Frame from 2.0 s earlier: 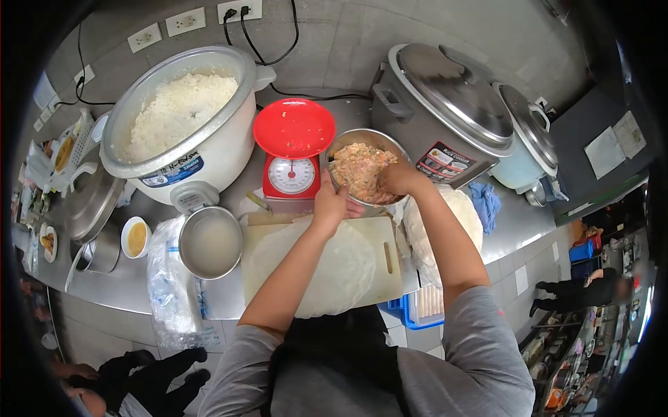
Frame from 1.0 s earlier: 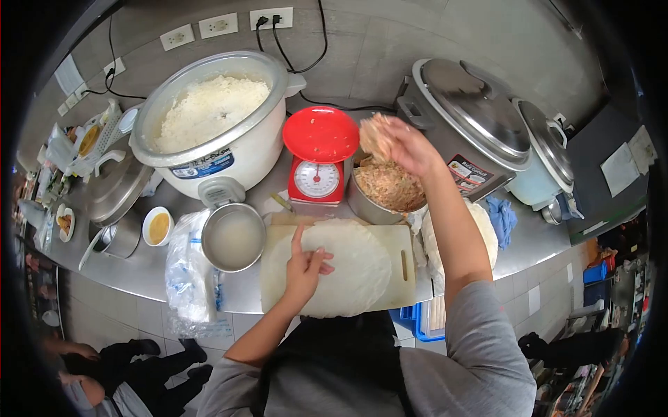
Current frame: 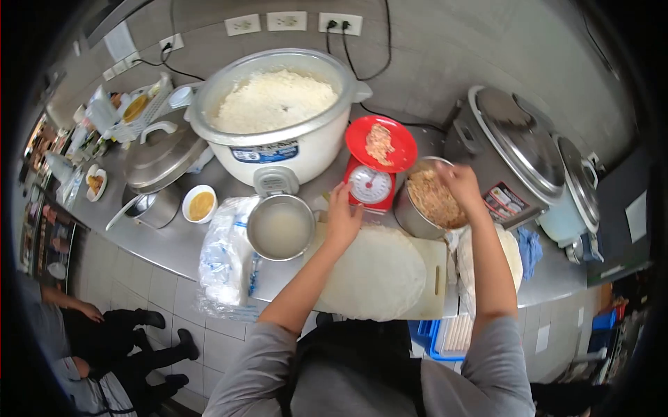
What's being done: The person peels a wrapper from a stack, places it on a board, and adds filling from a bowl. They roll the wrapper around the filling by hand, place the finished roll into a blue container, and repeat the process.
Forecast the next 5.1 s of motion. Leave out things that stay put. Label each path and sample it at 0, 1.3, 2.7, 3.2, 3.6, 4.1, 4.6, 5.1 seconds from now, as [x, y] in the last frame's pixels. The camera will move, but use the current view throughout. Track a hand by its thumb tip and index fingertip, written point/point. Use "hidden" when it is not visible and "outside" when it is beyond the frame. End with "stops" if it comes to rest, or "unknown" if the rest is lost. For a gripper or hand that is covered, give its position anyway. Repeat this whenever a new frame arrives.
portion of pink minced filling: [379, 144] [378, 147] [372, 275] [380, 278] [377, 278] [364, 276] [373, 276] [372, 278]
left hand: [358, 207]/[348, 183] [336, 299]/[329, 273] [356, 288]/[362, 267] [364, 291]/[373, 270] [349, 290]/[359, 271] [348, 284]/[352, 272] [385, 286]/[390, 273] [403, 285]/[412, 273]
right hand: [437, 165]/[441, 181] [368, 138]/[373, 127] [398, 288]/[392, 281] [390, 289]/[391, 270] [400, 287]/[399, 270] [384, 286]/[379, 280] [408, 286]/[409, 279] [412, 286]/[414, 272]

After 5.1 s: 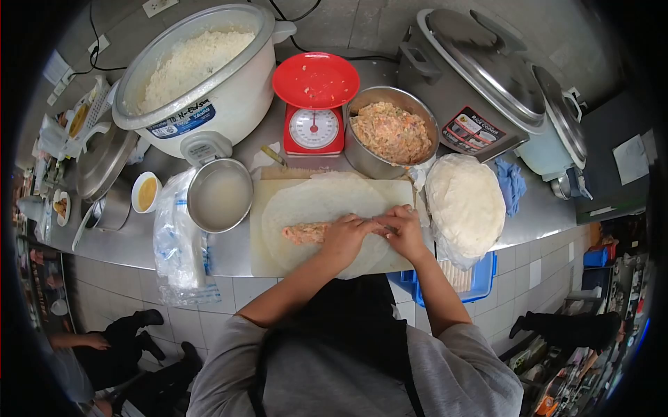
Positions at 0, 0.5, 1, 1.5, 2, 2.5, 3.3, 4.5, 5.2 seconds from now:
portion of pink minced filling: [330, 231] [336, 231] [330, 233] [329, 234] [333, 232] [342, 231] [346, 230] [343, 233] [351, 231]
left hand: [366, 236]/[373, 221] [316, 245]/[319, 226] [288, 252]/[288, 232] [320, 243]/[320, 233] [342, 240]/[345, 224] [360, 238]/[364, 222] [354, 238]/[355, 223] [332, 240]/[335, 228] [371, 239]/[372, 224]
right hand: [377, 235]/[376, 220] [372, 235]/[370, 222] [377, 236]/[375, 220] [347, 240]/[343, 235] [360, 236]/[358, 228] [378, 236]/[377, 220] [395, 231]/[392, 219] [358, 235]/[356, 231] [390, 231]/[388, 224]

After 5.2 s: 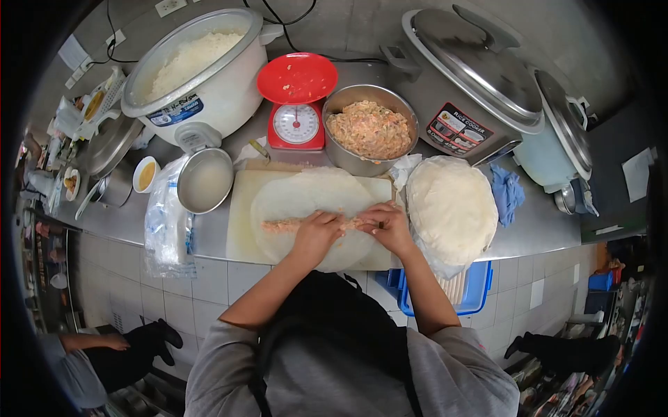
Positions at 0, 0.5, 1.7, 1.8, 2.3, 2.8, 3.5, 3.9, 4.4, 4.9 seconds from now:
round white spring roll wrapper: [316, 220] [316, 220] [316, 212] [314, 207] [320, 208] [314, 212] [318, 214] [321, 216] [325, 221] [323, 223]
left hand: [341, 234]/[343, 219] [346, 233]/[350, 220] [304, 276]/[307, 264] [316, 255]/[321, 237] [312, 235]/[316, 219] [292, 238]/[296, 222] [275, 208]/[279, 207] [276, 207]/[282, 207] [322, 210]/[333, 197] [323, 208]/[333, 197]
right hand: [362, 228]/[360, 220] [370, 231]/[370, 220] [346, 210]/[343, 206] [342, 200]/[341, 194] [331, 232]/[326, 224] [322, 236]/[317, 229] [288, 243]/[283, 232] [266, 247]/[262, 235] [348, 242]/[345, 228] [343, 246]/[336, 228]

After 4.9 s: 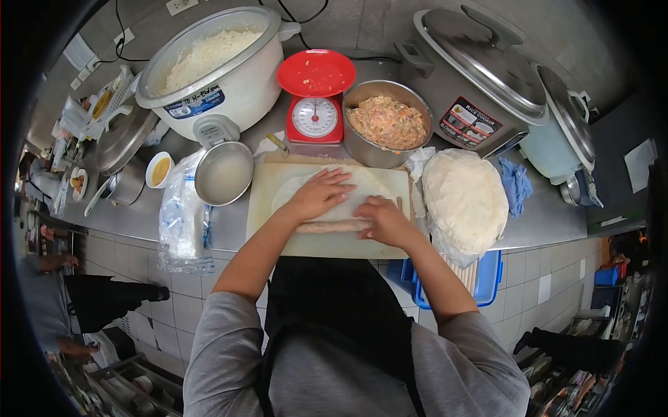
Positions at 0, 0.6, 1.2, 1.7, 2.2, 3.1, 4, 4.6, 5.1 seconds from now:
round white spring roll wrapper: [340, 216] [346, 214] [343, 213] [341, 218] [333, 219] [333, 211] [324, 196] [344, 222] [334, 219]
left hand: [344, 199]/[353, 188] [343, 188]/[351, 186] [341, 203]/[345, 184] [336, 218]/[344, 183] [327, 242]/[324, 223] [313, 228]/[318, 212] [322, 230]/[319, 204] [306, 238]/[308, 227] [315, 233]/[317, 216]
right hand: [364, 235]/[358, 217] [322, 241]/[320, 224] [333, 240]/[332, 223] [371, 237]/[370, 222] [352, 242]/[350, 226] [361, 216]/[352, 204] [357, 236]/[349, 202] [379, 230]/[373, 217] [360, 223]/[353, 211]

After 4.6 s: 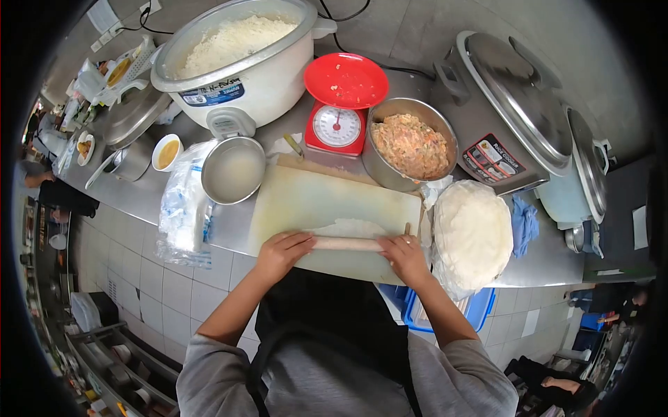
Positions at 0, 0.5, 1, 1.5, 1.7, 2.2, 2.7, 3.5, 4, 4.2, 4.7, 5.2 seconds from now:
round white spring roll wrapper: [350, 242] [340, 237] [320, 240] [335, 240] [340, 240] [347, 242] [341, 242] [340, 202] [304, 218] [315, 230] [341, 252] [319, 251]
left hand: [308, 252]/[312, 242] [319, 248]/[323, 232] [318, 249]/[318, 234] [317, 248]/[320, 234] [317, 249]/[319, 235] [315, 248]/[308, 239] [331, 254]/[330, 243] [331, 178]/[329, 171] [317, 220]/[317, 210] [345, 240]/[327, 233] [375, 260]/[364, 245] [354, 260]/[327, 256]
right hand: [383, 254]/[380, 241] [365, 245]/[361, 232] [227, 204]/[232, 183] [336, 250]/[342, 227] [361, 247]/[371, 225] [313, 242]/[315, 220] [341, 246]/[347, 221] [344, 224]/[346, 196] [328, 239]/[327, 221] [335, 246]/[337, 225] [343, 304]/[341, 261] [375, 288]/[329, 249]

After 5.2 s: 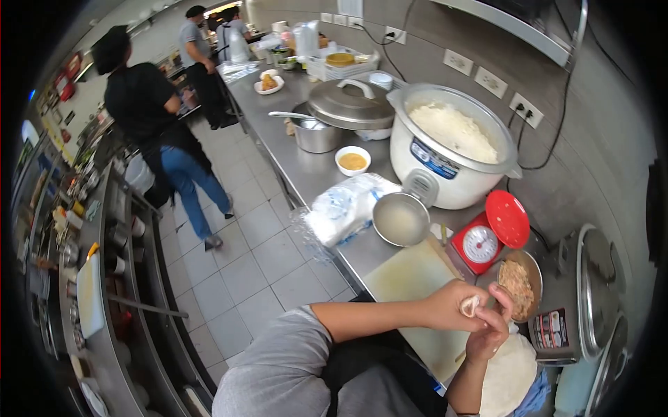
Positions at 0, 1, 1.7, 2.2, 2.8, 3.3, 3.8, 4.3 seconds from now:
round white spring roll wrapper: [470, 309] [474, 333] [481, 322] [460, 309] [469, 309] [475, 314] [485, 321] [479, 323]
left hand: [479, 326]/[468, 315] [472, 360]/[469, 348] [485, 335]/[488, 328] [444, 264]/[445, 261] [475, 324]/[472, 319] [480, 330]/[474, 323] [487, 340]/[477, 330] [486, 342]/[483, 338]
right hand: [495, 340]/[474, 311] [518, 358]/[479, 337] [476, 341]/[489, 320] [474, 341]/[485, 321] [449, 337]/[474, 319] [464, 328]/[477, 315] [510, 347]/[494, 322] [472, 341]/[480, 323]

